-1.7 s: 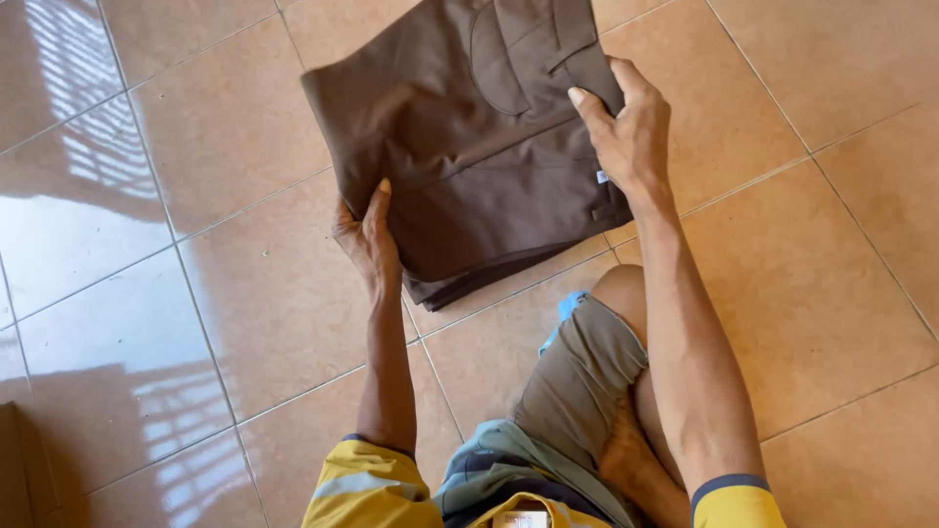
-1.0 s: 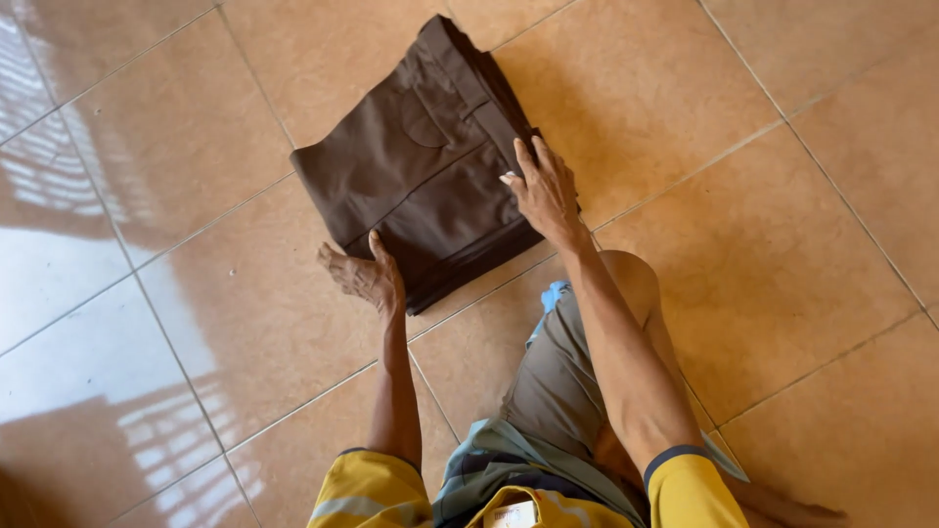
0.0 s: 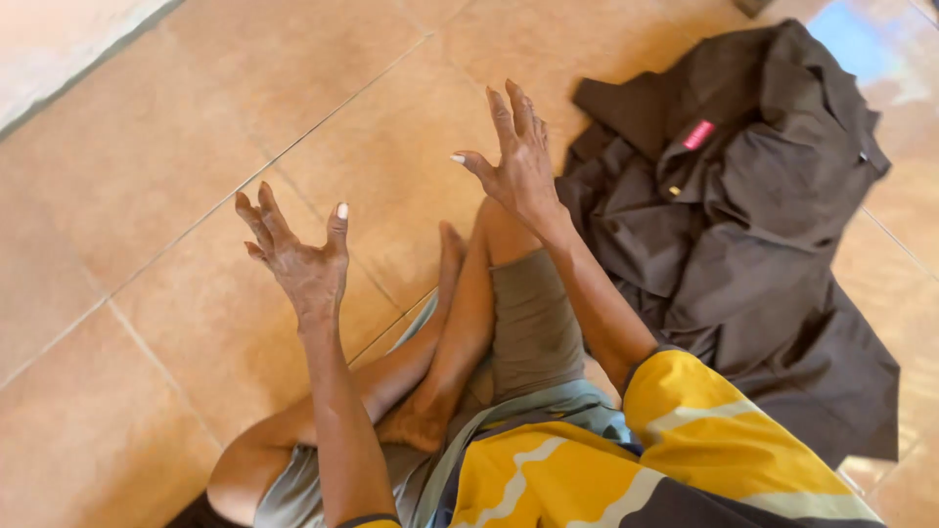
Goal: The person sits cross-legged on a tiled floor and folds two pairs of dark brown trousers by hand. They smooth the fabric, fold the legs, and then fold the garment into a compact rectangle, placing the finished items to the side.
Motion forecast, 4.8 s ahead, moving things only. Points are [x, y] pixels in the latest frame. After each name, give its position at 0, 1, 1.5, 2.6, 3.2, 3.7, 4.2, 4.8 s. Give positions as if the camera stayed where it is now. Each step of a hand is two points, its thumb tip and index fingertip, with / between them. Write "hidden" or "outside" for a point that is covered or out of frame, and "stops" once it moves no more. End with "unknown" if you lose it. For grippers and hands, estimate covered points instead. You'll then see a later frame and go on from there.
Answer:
dark brown trousers: [800, 147] [765, 131] [756, 153] [671, 78] [348, 89] [254, 235] [229, 256] [163, 311]
left hand: [343, 207]/[264, 187] [646, 209]/[646, 188] [638, 202]/[627, 172] [512, 154]/[537, 145] [257, 236]/[249, 228] [249, 364]/[238, 369] [308, 313]/[285, 319] [282, 291]/[224, 302]
right hand: [454, 155]/[491, 91] [658, 239]/[679, 220] [587, 265]/[602, 259] [575, 174]/[577, 155] [345, 124]/[355, 103] [366, 246]/[351, 197] [369, 203]/[352, 182] [345, 344]/[327, 344]

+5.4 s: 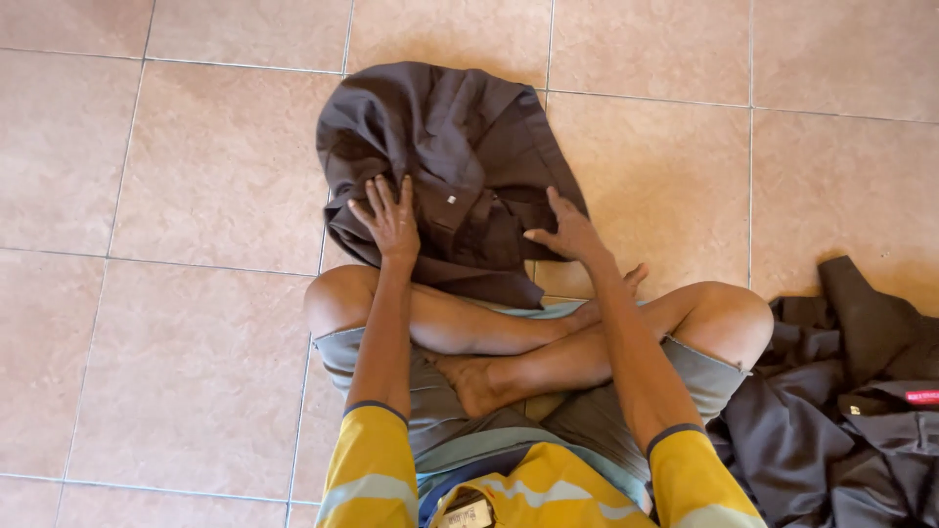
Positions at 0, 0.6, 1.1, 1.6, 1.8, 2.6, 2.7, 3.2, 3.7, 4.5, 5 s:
dark brown trousers: [445, 169] [447, 188] [467, 194] [497, 194] [493, 187] [488, 187] [486, 187] [470, 202] [473, 202] [496, 181] [500, 177]
left hand: [403, 202]/[405, 179] [449, 236]/[441, 226] [445, 213]/[441, 217] [519, 163]/[508, 138] [514, 221]/[492, 195] [558, 265]/[545, 208] [555, 263]/[545, 213] [398, 207]/[398, 209] [384, 216]/[380, 214] [559, 213]/[561, 207] [562, 219]/[570, 204]
right hand: [525, 234]/[550, 187] [512, 231]/[527, 230] [550, 220]/[551, 225] [616, 209]/[619, 218] [629, 210]/[633, 217] [560, 251]/[554, 235] [561, 251]/[551, 236] [579, 245]/[589, 237] [570, 318]/[566, 281] [578, 256]/[604, 191] [579, 232]/[595, 207]

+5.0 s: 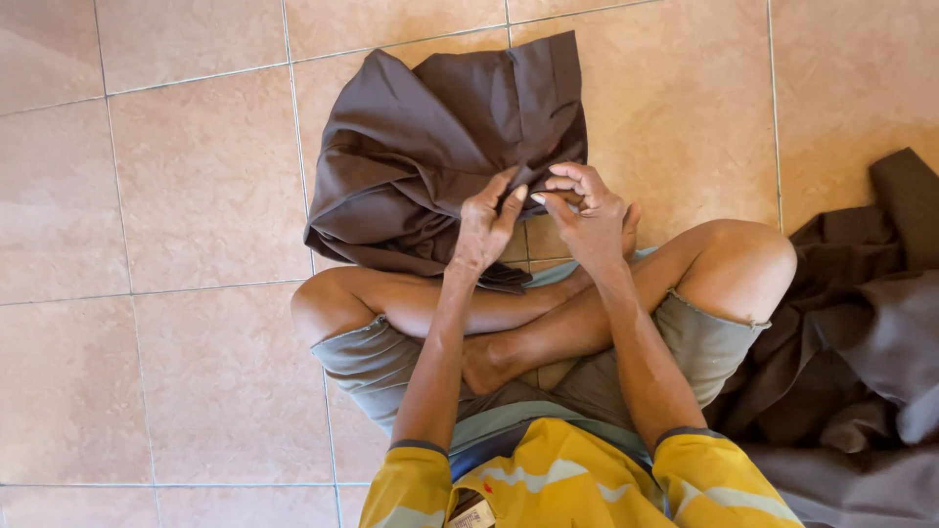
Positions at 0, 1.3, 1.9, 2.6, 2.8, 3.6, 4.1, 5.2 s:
dark brown trousers: [445, 154] [400, 150] [428, 175] [537, 152] [537, 163] [540, 157] [534, 146] [516, 128]
left hand: [522, 186]/[527, 168] [342, 169]/[336, 184] [301, 198]/[303, 209] [305, 210]/[298, 218] [302, 211]/[295, 220] [298, 213]/[291, 223] [325, 201]/[321, 203] [523, 195]/[550, 217]
right hand: [545, 196]/[557, 165] [435, 270]/[417, 237] [530, 172]/[551, 131] [612, 191]/[601, 172] [575, 219]/[574, 190] [579, 217]/[576, 191] [678, 157]/[659, 139] [570, 182]/[568, 183]

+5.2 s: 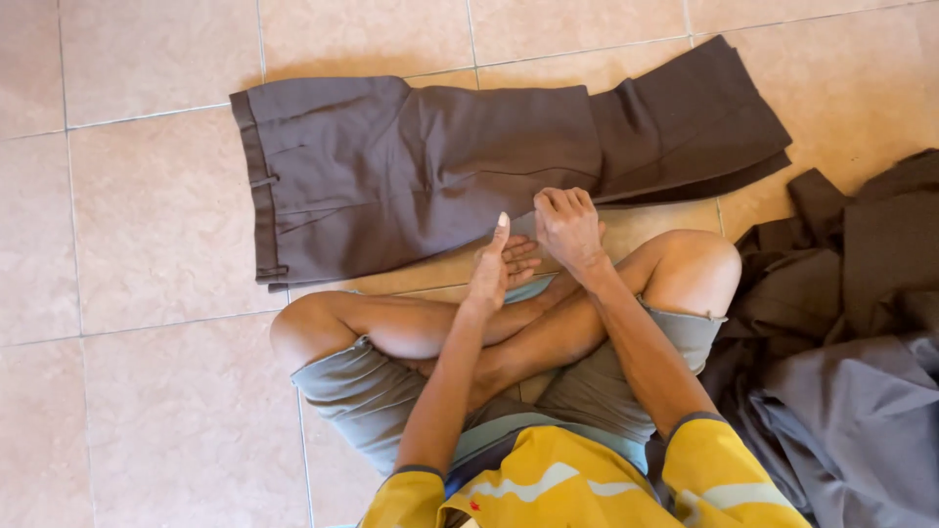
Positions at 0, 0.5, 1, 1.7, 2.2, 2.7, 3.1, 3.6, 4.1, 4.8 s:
dark brown trousers: [491, 158] [458, 151] [415, 125] [395, 173] [401, 190] [387, 185] [390, 174] stops
left hand: [502, 218]/[524, 239] [324, 177]/[334, 194] [336, 126]/[332, 122] [386, 217]/[354, 194] [393, 246]/[365, 217] [380, 239]/[355, 205] [415, 235]/[406, 217] [427, 242]/[404, 217] [437, 262]/[435, 246] [437, 252]/[437, 251]
right hand: [542, 206]/[540, 206] [580, 190]/[573, 181] [592, 190]/[589, 174] [560, 192]/[555, 173] [539, 249]/[532, 234] [559, 197]/[566, 188] [575, 174]/[580, 178] [588, 157]/[596, 156] [598, 176]/[600, 172] [599, 172]/[607, 170]

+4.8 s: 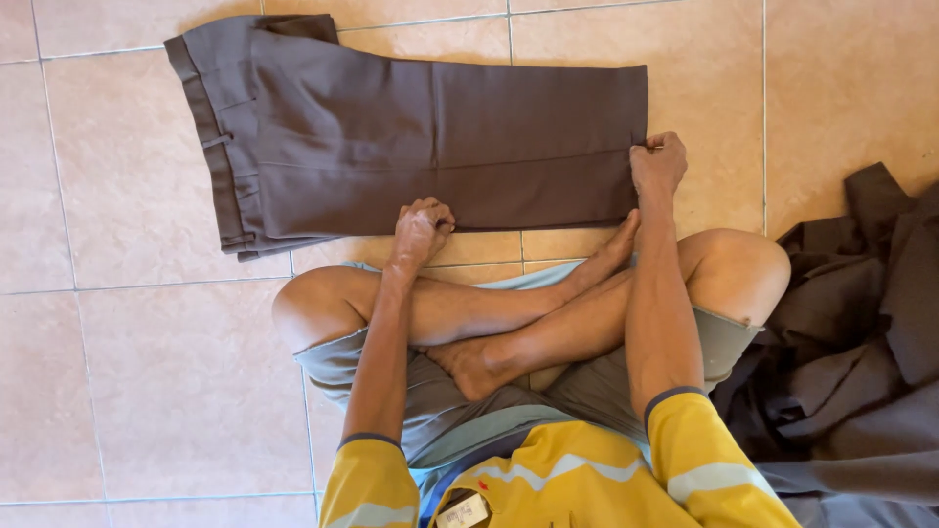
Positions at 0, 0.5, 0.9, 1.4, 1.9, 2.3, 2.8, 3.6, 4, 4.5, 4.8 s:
dark brown trousers: [408, 142] [405, 145] [379, 143] [417, 137] [405, 135] [350, 135] [375, 134] [434, 130] [418, 128] [428, 128] [483, 138]
left hand: [450, 226]/[451, 225] [458, 230]/[454, 225] [458, 233]/[457, 217] [464, 227]/[466, 209] [500, 238]/[516, 213] [497, 242]/[512, 217] [507, 241]/[493, 233] [513, 179]/[505, 179] [450, 188]/[441, 187] [451, 192]/[435, 188] [514, 224]/[501, 200]
right hand: [638, 149]/[647, 146] [633, 146]/[641, 140] [583, 139]/[604, 156] [606, 159]/[642, 142] [618, 138]/[619, 131] [443, 119]/[433, 107] [571, 147]/[579, 145] [601, 161]/[617, 147] [635, 146]/[645, 147] [632, 143]/[645, 142] [704, 123]/[717, 139]

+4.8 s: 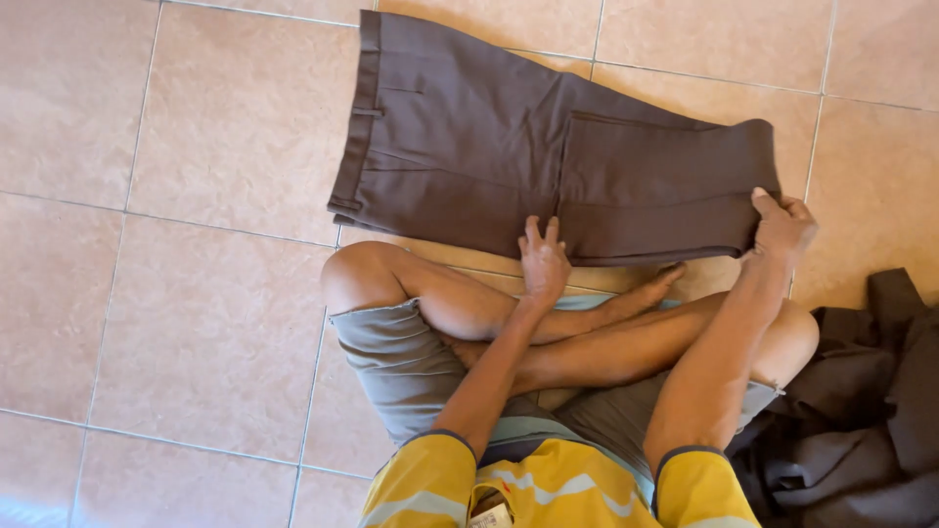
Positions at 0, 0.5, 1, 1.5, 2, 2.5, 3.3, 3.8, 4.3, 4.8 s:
dark brown trousers: [550, 158] [513, 149] [491, 148] [517, 146] [507, 144] [521, 146] [483, 96] [516, 125] [519, 129] [510, 135]
left hand: [560, 243]/[554, 218] [550, 240]/[566, 234] [552, 243]/[562, 237] [444, 170]/[418, 167] [411, 163]/[403, 165] [435, 167]/[406, 172] [432, 52]/[418, 53] [557, 207]/[562, 188] [485, 227]/[471, 202] [486, 218]/[475, 206]
right hand: [757, 189]/[767, 206] [601, 105]/[610, 113] [581, 211]/[587, 217] [621, 202]/[615, 208] [584, 214]/[592, 221] [601, 220]/[630, 189] [573, 220]/[602, 201] [607, 207]/[610, 210] [567, 201]/[585, 202] [542, 215]/[550, 222]

